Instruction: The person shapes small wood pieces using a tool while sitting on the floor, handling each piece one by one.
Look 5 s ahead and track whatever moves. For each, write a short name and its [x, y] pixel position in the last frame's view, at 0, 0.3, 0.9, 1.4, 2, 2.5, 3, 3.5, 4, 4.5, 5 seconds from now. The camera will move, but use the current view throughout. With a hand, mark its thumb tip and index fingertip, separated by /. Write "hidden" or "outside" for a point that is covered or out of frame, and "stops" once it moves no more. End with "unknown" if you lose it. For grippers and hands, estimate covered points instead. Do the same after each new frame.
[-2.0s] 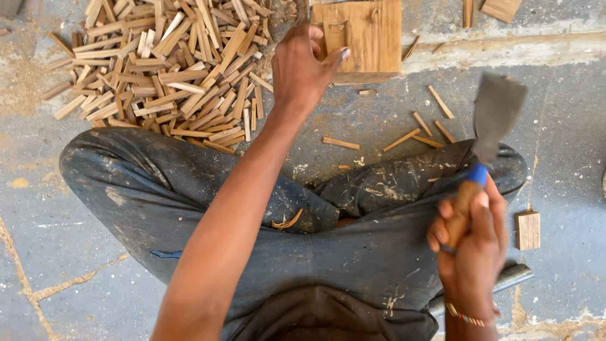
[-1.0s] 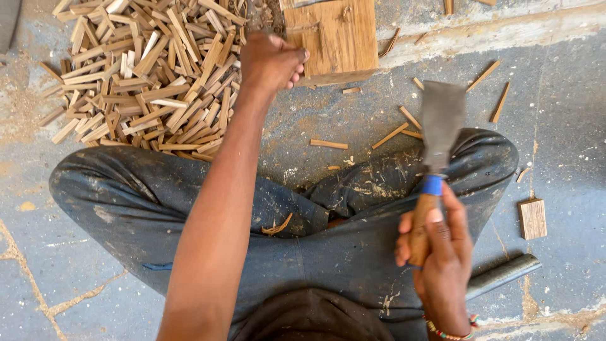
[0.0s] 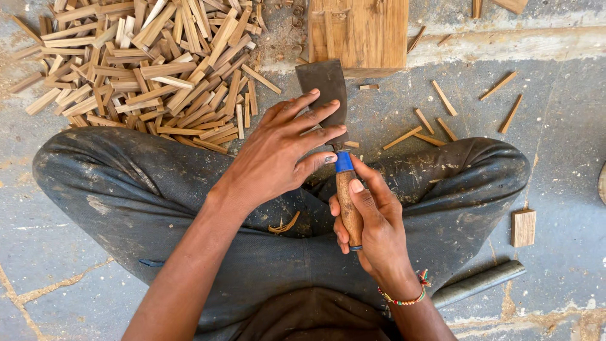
scraper with wooden handle and blue collar: [342, 154] [341, 153] [343, 101] [498, 215] [493, 200] [493, 199] [494, 199] [493, 201] [339, 168] [331, 159] [332, 162]
thin wooden stick: [329, 36] [329, 36] [340, 28] [347, 23] [330, 48] [349, 48] [328, 55] [322, 36] [331, 36] stops
left hand: [332, 163]/[343, 132] [330, 159]/[344, 133] [326, 106]/[340, 78] [331, 33]/[320, 12] [331, 66]/[329, 46] [345, 61]/[344, 50] [333, 48]/[328, 39] [325, 9]/[310, 27] [319, 162]/[341, 135] [315, 155]/[340, 136] [308, 165]/[338, 139]
right hand: [355, 183]/[347, 157] [355, 180]/[345, 158] [366, 128]/[353, 108] [492, 240]/[496, 214] [488, 231]/[493, 205] [489, 230]/[493, 205] [491, 230]/[493, 204] [478, 234]/[490, 205] [354, 201]/[348, 171] [345, 191]/[338, 166] [349, 190]/[340, 170]

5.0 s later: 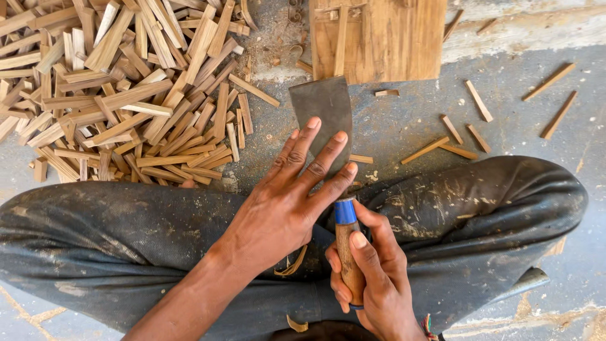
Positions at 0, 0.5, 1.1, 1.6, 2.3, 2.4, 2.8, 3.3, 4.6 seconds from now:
scraper with wooden handle and blue collar: [343, 197] [355, 125] [510, 257] [506, 243] [369, 219] [355, 214] [351, 191] [352, 126] [549, 249]
thin wooden stick: [341, 42] hidden hidden [320, 24] [466, 134] stops
left hand: [314, 198]/[350, 173] [324, 111]/[364, 89] [350, 22]/[330, 4] [325, 25]/[317, 19] [331, 170]/[332, 124] [331, 213]/[347, 169] [333, 196]/[355, 164] [339, 127]/[365, 98] [403, 41]/[427, 28]
right hand: [363, 235]/[351, 202] [376, 165]/[366, 132] [504, 293]/[514, 256] [499, 282]/[510, 246] [387, 262]/[377, 217] [373, 257]/[364, 213] [367, 230]/[358, 192] [369, 167]/[361, 134] [534, 285]/[544, 251]

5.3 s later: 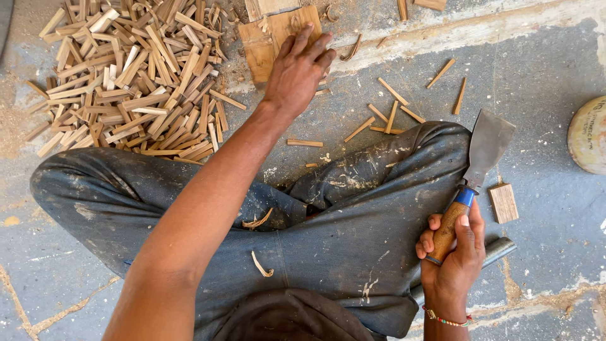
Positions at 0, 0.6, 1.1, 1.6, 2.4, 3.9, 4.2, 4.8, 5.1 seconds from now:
scraper with wooden handle and blue collar: [469, 189] [470, 181] [482, 175] [478, 174] [471, 174] stops
thin wooden stick: hidden hidden hidden hidden hidden [255, 46] [300, 28] [258, 36] [239, 65]
left hand: [315, 68]/[333, 52] [216, 87]/[214, 76] [161, 96]/[169, 93] [191, 111]/[190, 113] [184, 127]/[184, 126] [239, 52]/[236, 49] [283, 35]/[282, 29] [247, 49]/[244, 45] [232, 82]/[227, 84]
right hand: [467, 218]/[470, 195] [462, 207]/[458, 203] [452, 195]/[473, 195] [448, 190]/[468, 195] [442, 191]/[461, 187] stops

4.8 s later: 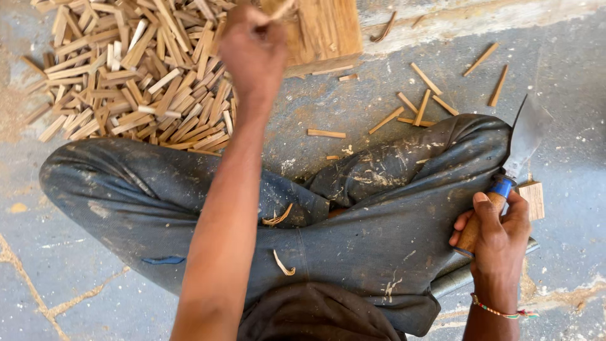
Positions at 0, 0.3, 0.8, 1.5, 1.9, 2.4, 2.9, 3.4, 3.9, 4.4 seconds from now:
scraper with wooden handle and blue collar: [506, 179] [506, 175] [506, 177] [373, 172] [358, 167] [375, 159] [321, 156] [310, 146] [312, 105] [313, 149]
thin wooden stick: [280, 11] [259, 45] [284, 36] [283, 40] hidden hidden hidden [285, 36] stops
left hand: [267, 26]/[265, 22] [250, 64]/[245, 66] [278, 51]/[277, 51] [278, 43]/[272, 48] [299, 45]/[281, 38] [285, 40]/[278, 42] [293, 134]/[292, 100] [295, 157]/[311, 132] [298, 113]/[318, 84] [297, 160]/[311, 133]
right hand: [480, 195]/[491, 192] [479, 191]/[491, 188] [480, 193]/[494, 189] [376, 224]/[388, 176] [360, 210]/[367, 172] [370, 208]/[381, 163] [336, 187]/[331, 158] [325, 168]/[320, 145] [331, 135]/[324, 114] [331, 175]/[323, 153]

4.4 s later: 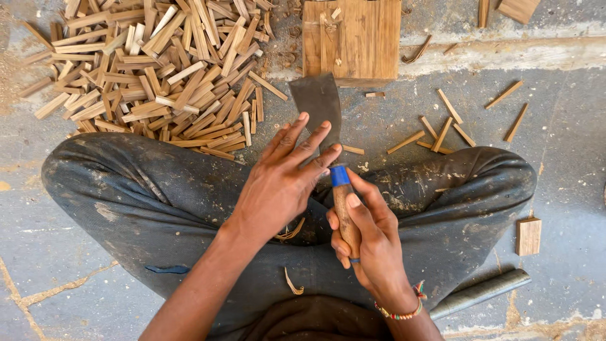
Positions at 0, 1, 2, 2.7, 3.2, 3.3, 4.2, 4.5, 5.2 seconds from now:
scraper with wooden handle and blue collar: [337, 167] [363, 127] [335, 161] [362, 119] [418, 172] [395, 173] [337, 112] [343, 108] [507, 219]
thin wooden stick: [323, 47] [323, 47] [323, 47] [321, 41] [321, 38] [321, 40] hidden hidden [311, 70]
left hand: [319, 175]/[338, 150] [311, 79]/[318, 63] [320, 162]/[332, 134] [313, 69]/[315, 55] [316, 46]/[309, 47] [314, 39]/[312, 45] [323, 128]/[339, 104] [321, 97]/[330, 71] [321, 67]/[326, 56]
right hand: [354, 197]/[345, 171] [379, 164]/[371, 135] [355, 191]/[344, 166] [383, 155]/[373, 129] [430, 206]/[421, 175] [408, 208]/[399, 177] [350, 145]/[343, 125] [369, 139]/[357, 115] [501, 255]/[510, 228]

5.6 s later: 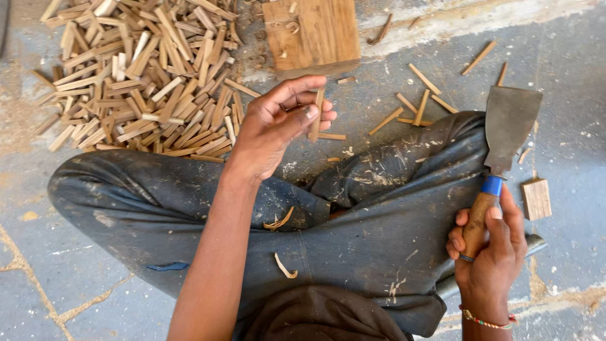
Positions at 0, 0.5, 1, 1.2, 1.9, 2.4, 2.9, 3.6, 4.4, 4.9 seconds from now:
scraper with wooden handle and blue collar: [493, 177] [498, 177] [503, 172] stops
thin wooden stick: [316, 114] [413, 115] stops
pale wooden sticks: hidden hidden hidden hidden [239, 87] [243, 88] [245, 101] [248, 115] stops
left hand: [319, 111]/[324, 81] [377, 105]/[379, 92] [216, 100]/[216, 96] [219, 102]/[223, 98] [235, 93]/[241, 92] [243, 88]/[241, 79] [268, 82]/[249, 53] [331, 56]/[298, 18] [318, 65]/[300, 36] [147, 32]/[149, 41]
right hand: [496, 212]/[502, 184] [500, 211]/[503, 186] [494, 201]/[500, 191] [488, 195]/[501, 186] [486, 194]/[497, 187] [486, 195]/[496, 184] [486, 191]/[496, 183] stops

